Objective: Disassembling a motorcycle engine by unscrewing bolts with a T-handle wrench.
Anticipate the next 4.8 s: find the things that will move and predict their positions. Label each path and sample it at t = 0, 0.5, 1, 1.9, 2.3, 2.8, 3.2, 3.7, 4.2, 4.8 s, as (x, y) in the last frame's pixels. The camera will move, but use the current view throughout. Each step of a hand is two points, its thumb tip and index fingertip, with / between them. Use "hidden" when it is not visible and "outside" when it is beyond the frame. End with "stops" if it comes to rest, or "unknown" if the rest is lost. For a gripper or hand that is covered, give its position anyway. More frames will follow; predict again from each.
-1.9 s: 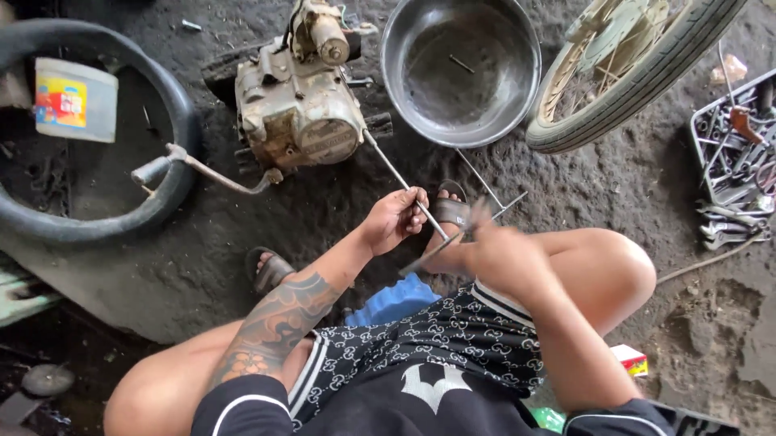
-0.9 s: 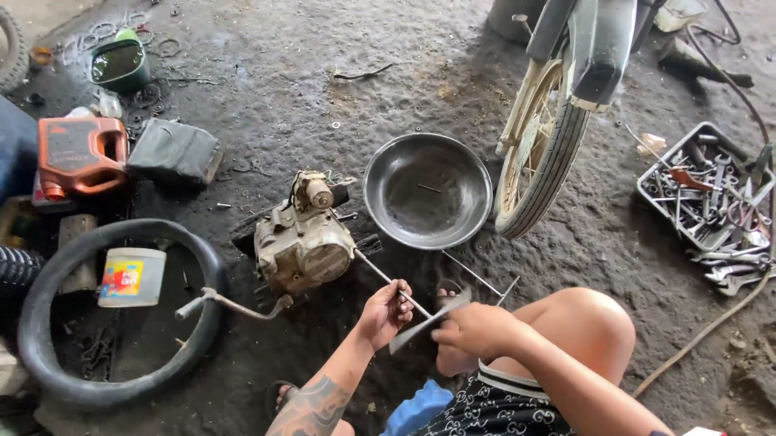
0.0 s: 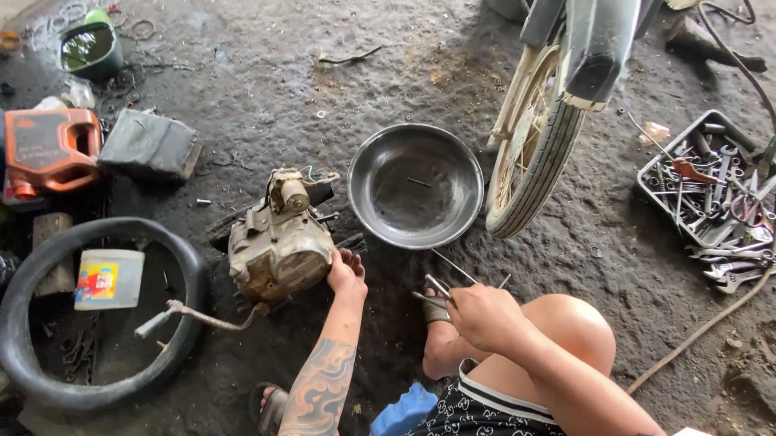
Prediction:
T-handle socket wrench: (439, 294) (465, 294) (455, 295) (355, 342) (363, 337) (356, 336) (356, 336) (359, 329) (344, 318) (342, 316)
left hand: (335, 246)/(345, 249) (375, 263)/(380, 269) (413, 242)/(405, 244) (326, 300)/(326, 299) (338, 296)/(345, 296) (334, 290)/(337, 283) (338, 280)/(334, 274) (335, 284)/(327, 268) (322, 288)/(323, 277) (326, 276)/(328, 276)
right hand: (448, 302)/(461, 315) (469, 302)/(487, 317) (468, 292)/(480, 302) (360, 370)/(355, 346) (361, 362)/(360, 343) (368, 352)/(361, 339) (374, 357)/(366, 345) (376, 350)/(368, 337) (359, 335)/(350, 323) (356, 337)/(347, 323)

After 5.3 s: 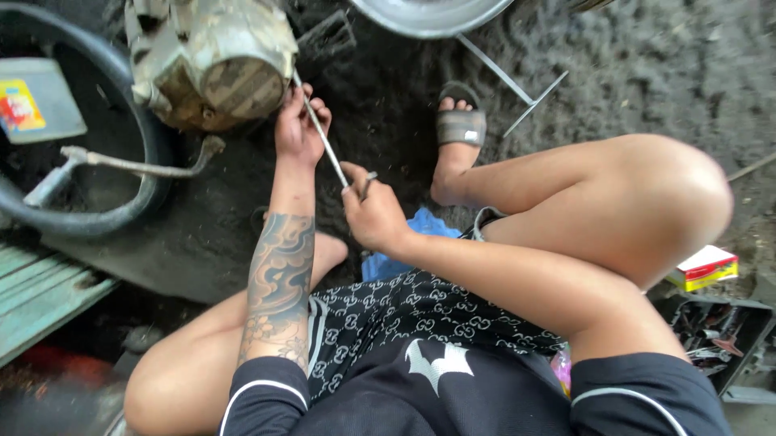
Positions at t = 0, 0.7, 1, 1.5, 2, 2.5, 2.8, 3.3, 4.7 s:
T-handle socket wrench: (327, 145) (320, 138) (314, 142) (311, 147) (336, 154) (336, 142) (329, 147) (324, 149) (336, 148)
left hand: (301, 84)/(301, 84) (371, 155)/(362, 141) (358, 166)/(333, 191) (285, 177)/(289, 200) (365, 129)/(369, 125) (334, 126)/(345, 116) (327, 126)/(336, 120) (322, 127)/(333, 117) (344, 146)/(360, 133)
right hand: (349, 188)/(340, 162) (338, 162)/(334, 170) (342, 176)/(342, 177) (341, 203)/(339, 175) (359, 161)/(429, 117) (313, 211)/(305, 206) (344, 226)/(358, 226) (335, 198)/(389, 192) (363, 212)/(381, 176)

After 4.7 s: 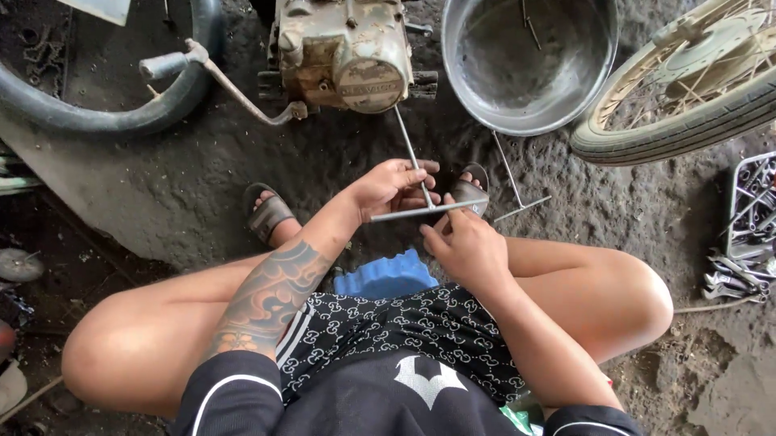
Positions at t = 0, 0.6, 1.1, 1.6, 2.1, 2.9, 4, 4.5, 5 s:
T-handle socket wrench: (417, 172) (416, 174) (411, 175) (404, 179) (409, 176) (400, 180) (403, 177) (407, 183) (423, 172)
left hand: (425, 173)/(436, 169) (427, 181)/(436, 172) (417, 172)/(429, 164) (413, 172)/(424, 165) (417, 171)/(428, 162) (411, 164)/(422, 155) (413, 166)/(424, 156) (412, 168)/(422, 158) (409, 149)/(427, 147)
right hand: (421, 232)/(440, 210) (403, 220)/(406, 202) (412, 225)/(444, 199) (435, 217)/(462, 166) (415, 232)/(435, 217) (397, 275)/(402, 245) (434, 232)/(453, 185) (406, 253)/(425, 189) (414, 215)/(417, 197)

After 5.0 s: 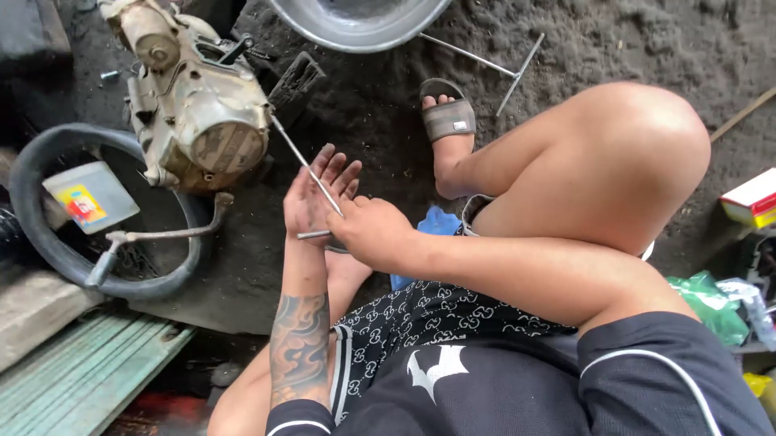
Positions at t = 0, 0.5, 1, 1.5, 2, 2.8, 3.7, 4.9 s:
T-handle socket wrench: (321, 188) (396, 225) (414, 226) (412, 230) (409, 223) (411, 223) (334, 220) (307, 205)
left hand: (312, 167)/(331, 146) (280, 118)/(287, 117) (283, 123)/(282, 118) (281, 126)/(287, 118) (280, 123)/(287, 118) (368, 54)/(374, 58) (294, 186)/(307, 176) (282, 193)/(292, 182)
right hand: (344, 228)/(333, 213) (391, 249)/(397, 252) (407, 254)/(418, 262) (407, 256)/(418, 259) (408, 252)/(418, 255) (418, 250)/(426, 254) (345, 249)/(334, 244) (314, 221)/(315, 207)

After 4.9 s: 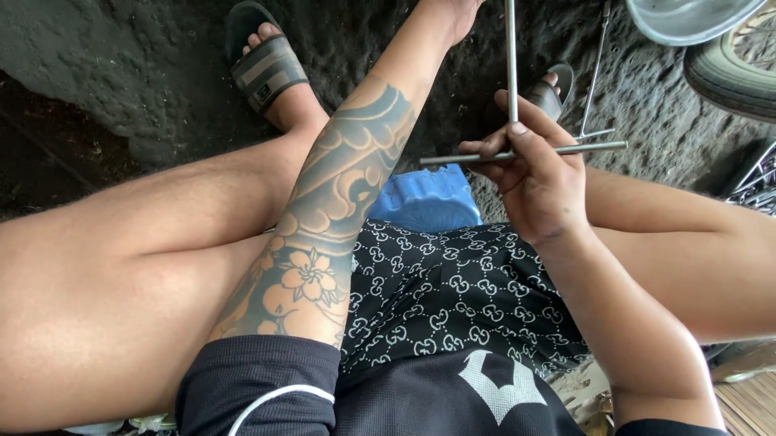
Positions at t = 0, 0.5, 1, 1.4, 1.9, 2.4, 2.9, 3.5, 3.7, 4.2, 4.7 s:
T-handle socket wrench: (513, 91) (499, 64) (524, 81) (529, 89) (524, 89) (528, 92) (513, 106) (519, 118) (515, 109) (489, 110) (473, 127)
left hand: outside outside (656, 210)/(583, 199) (500, 186)/(458, 229) (544, 117)/(553, 144) (540, 79)/(537, 107) (518, 75)/(519, 106) (514, 76)/(518, 101) (516, 71)/(520, 98) (497, 54)/(483, 90) (454, 33)/(453, 67)
right hand: (512, 128)/(499, 96) (489, 111)/(488, 73) (493, 137)/(506, 93) (484, 177)/(522, 120) (534, 169)/(532, 111) (483, 192)/(490, 162) (463, 259)/(467, 198) (519, 264)/(505, 189) (462, 251)/(462, 186) (455, 218)/(464, 161) (516, 194)/(540, 148)

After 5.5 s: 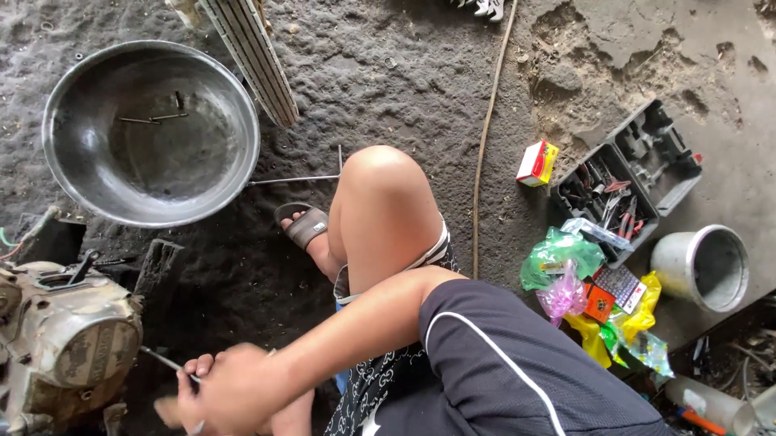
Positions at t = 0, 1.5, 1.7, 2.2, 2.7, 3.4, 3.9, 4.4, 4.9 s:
T-handle socket wrench: (179, 368) (204, 377) (211, 368) (198, 374) (254, 310) (249, 336) (183, 374) (178, 385) (191, 394)
left hand: (177, 369)/(190, 372) (192, 355)/(206, 350) (198, 352)/(212, 344) (168, 364)/(191, 331) (150, 337)/(162, 330) (153, 339)/(163, 332) (159, 345)/(165, 337) (157, 342)/(160, 338) (157, 332)/(150, 317)
right hand: (191, 418)/(173, 377) outside/(230, 410) (255, 402)/(243, 351) (248, 369)/(214, 362) (282, 302)/(259, 300) (285, 325)/(266, 322) (230, 368)/(205, 368) (236, 395)/(203, 395) (220, 394)/(220, 401)

